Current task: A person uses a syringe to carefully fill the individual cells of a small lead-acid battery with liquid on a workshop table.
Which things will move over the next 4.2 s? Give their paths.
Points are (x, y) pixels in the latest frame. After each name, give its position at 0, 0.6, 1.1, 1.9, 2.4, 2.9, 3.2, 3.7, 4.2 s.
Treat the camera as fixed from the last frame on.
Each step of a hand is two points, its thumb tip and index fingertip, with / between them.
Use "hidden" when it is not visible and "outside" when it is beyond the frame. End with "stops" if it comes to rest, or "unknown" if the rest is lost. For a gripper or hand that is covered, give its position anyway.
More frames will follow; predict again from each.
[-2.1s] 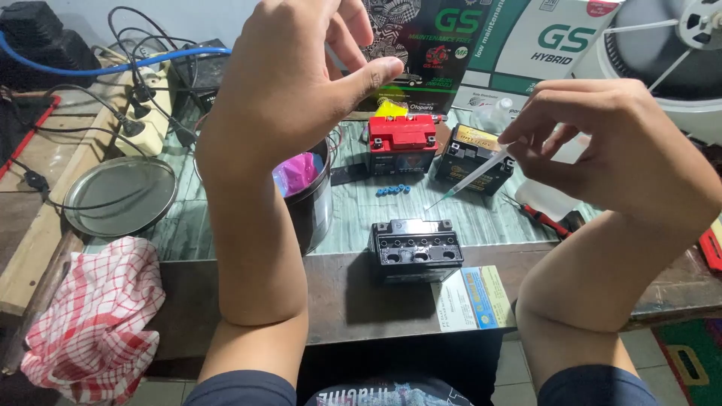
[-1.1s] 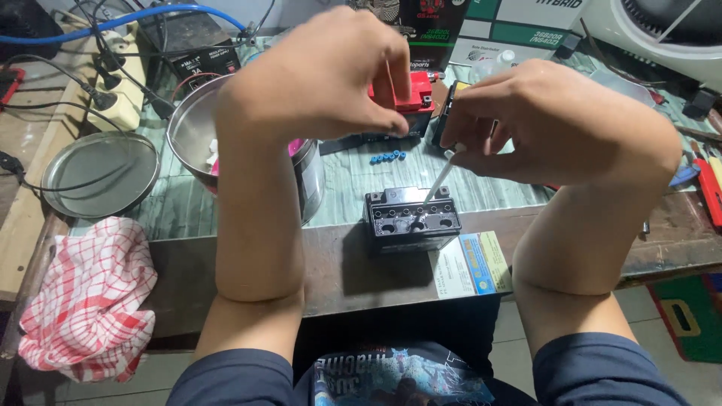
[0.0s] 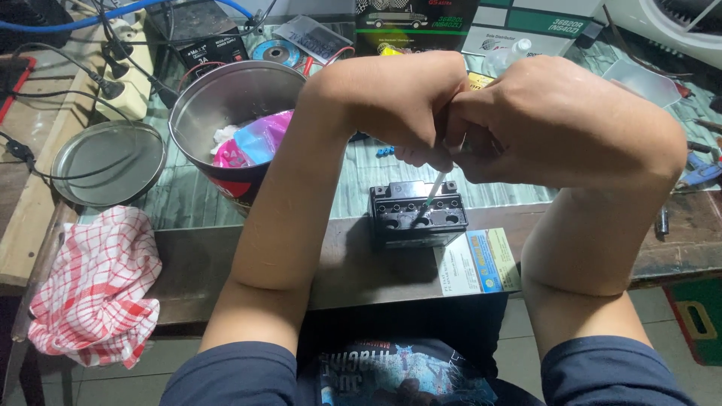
left hand: (433, 168)/(429, 157) (440, 165)/(444, 154) (441, 172)/(445, 153) (449, 172)/(445, 155) (453, 169)/(445, 159) (450, 171)/(442, 164) (448, 172)/(441, 162) (449, 170)/(440, 162) (443, 176)/(459, 131)
right hand: (475, 160)/(476, 146) (476, 143)/(488, 136) (475, 147)/(476, 131) (481, 139)/(502, 126) (481, 136)/(488, 118) (487, 116)/(498, 111) (491, 109)/(494, 99) (484, 109)/(501, 102) (473, 114)/(484, 101)

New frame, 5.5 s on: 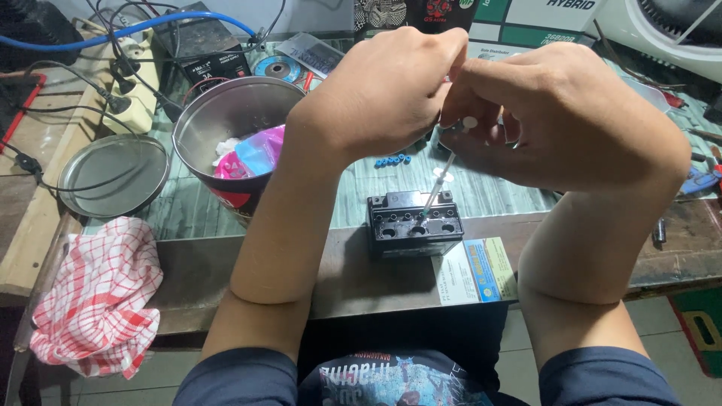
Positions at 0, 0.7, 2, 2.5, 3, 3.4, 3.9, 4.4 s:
clear plastic syringe with green needle hub: (444, 174) (442, 171) (496, 15) (395, 15) (335, 34) (294, 48) (249, 62) hidden
left hand: (439, 76)/(438, 82) (464, 28)/(434, 48) (594, 53)/outside (537, 7)/outside outside outside outside (271, 16)/outside
right hand: (454, 135)/(456, 124) (444, 215)/(430, 168) (466, 25)/outside (414, 42)/(435, 7) (422, 59)/(435, 32) (483, 34)/(500, 18) (487, 36)/(504, 26) (482, 45)/(501, 35)

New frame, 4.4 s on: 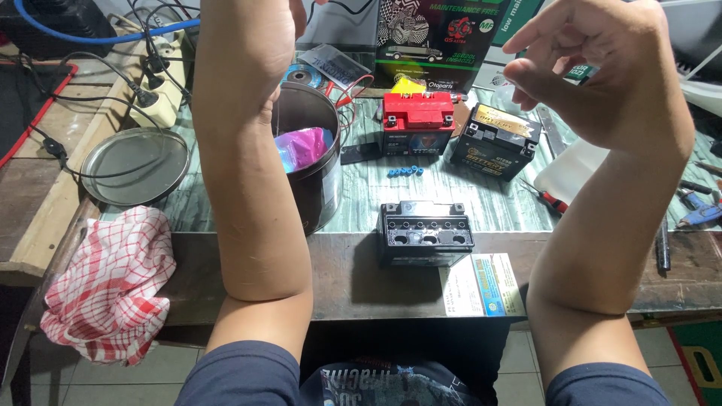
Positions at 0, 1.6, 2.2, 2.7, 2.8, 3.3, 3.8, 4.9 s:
clear plastic syringe with green needle hub: hidden (457, 75) (470, 123) (467, 164) (466, 165) (455, 171) (442, 178) (421, 193)
left hand: (309, 21)/(307, 4) (470, 32)/(491, 58) outside outside outside/(357, 17) (410, 13)/(383, 65) (455, 119)/(414, 123) (428, 167)/(434, 160)
right hand: (503, 61)/(521, 53) (442, 122)/(456, 86) (462, 137)/(470, 140) (465, 166)/(452, 163) (463, 167)/(451, 164) (453, 173)/(443, 171) (436, 182)/(429, 182) (427, 186)/(431, 176)

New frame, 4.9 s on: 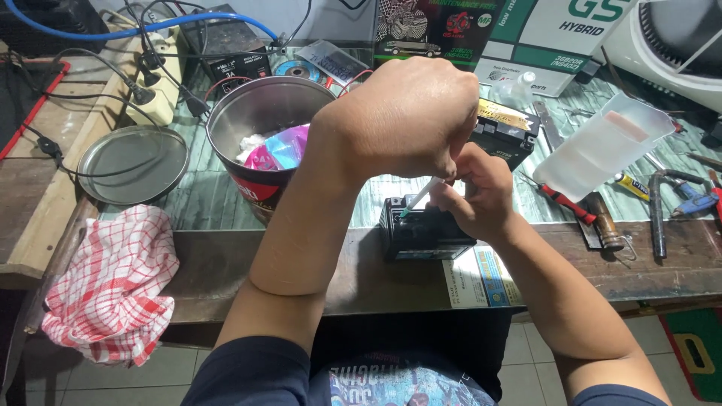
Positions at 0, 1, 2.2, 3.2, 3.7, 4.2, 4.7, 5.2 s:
clear plastic syringe with green needle hub: (429, 188) (432, 186) (428, 186) (431, 180) (434, 178) (434, 179) (440, 178) (531, 154)
left hand: (435, 162)/(442, 155) (439, 172)/(430, 164) (465, 112)/(447, 146) (483, 111)/(471, 126) (491, 104)/(491, 110) (501, 119)/(482, 112) (460, 159)/(488, 114) (512, 158)/(539, 137)
right hand: (434, 181)/(437, 171) (436, 184)/(433, 169) (436, 184)/(430, 173) (437, 180)/(422, 165) (443, 175)/(430, 161) (436, 179)/(430, 169) (452, 179)/(455, 165) (524, 155)/(530, 149)

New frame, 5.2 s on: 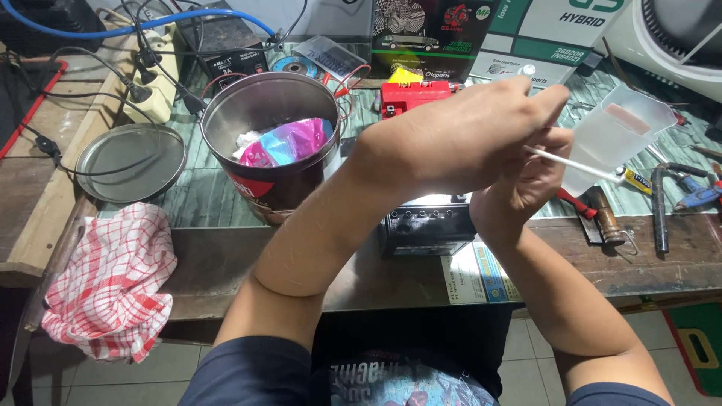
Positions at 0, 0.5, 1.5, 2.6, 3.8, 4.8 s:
clear plastic syringe with green needle hub: (528, 149) (487, 68) (459, 45) hidden hidden hidden
left hand: (509, 153)/(536, 131) (512, 97)/(482, 91) (534, 27)/(460, 56) outside unknown
right hand: (521, 150)/(527, 144) (503, 136)/(495, 128) (487, 142)/(453, 152) (481, 146)/(434, 163) (480, 149)/(435, 173) (449, 157)/(437, 160)

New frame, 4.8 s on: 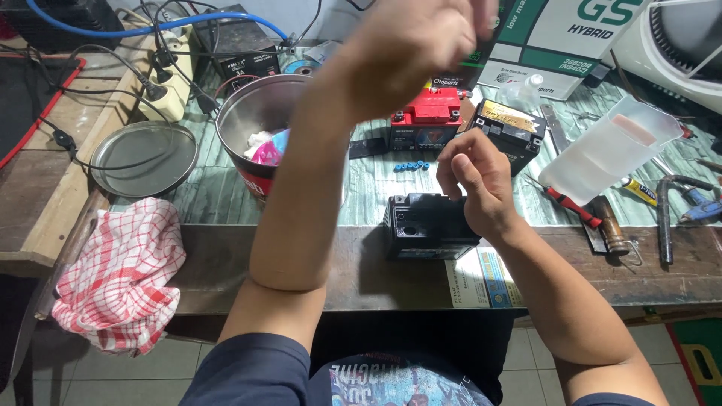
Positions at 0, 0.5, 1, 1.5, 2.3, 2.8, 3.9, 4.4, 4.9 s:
clear plastic syringe with green needle hub: hidden hidden (453, 177) (472, 166) (454, 146) (446, 139) (504, 152) (490, 160) (453, 176)
left hand: (444, 42)/(452, 60) (528, 146)/(551, 154) (501, 152)/(543, 121) (514, 146)/(530, 127) (474, 113)/(473, 109) (470, 125)/(463, 115) (527, 8)/(534, 8) (430, 147)/(445, 148) (430, 140)/(440, 157)
right hand: (456, 159)/(444, 163) (452, 163)/(451, 178) (452, 163)/(455, 179) (458, 166)/(456, 169) (453, 147)/(452, 146) (458, 150)/(446, 140) (518, 153)/(510, 141) (506, 169)/(494, 156) (467, 177)/(467, 164)

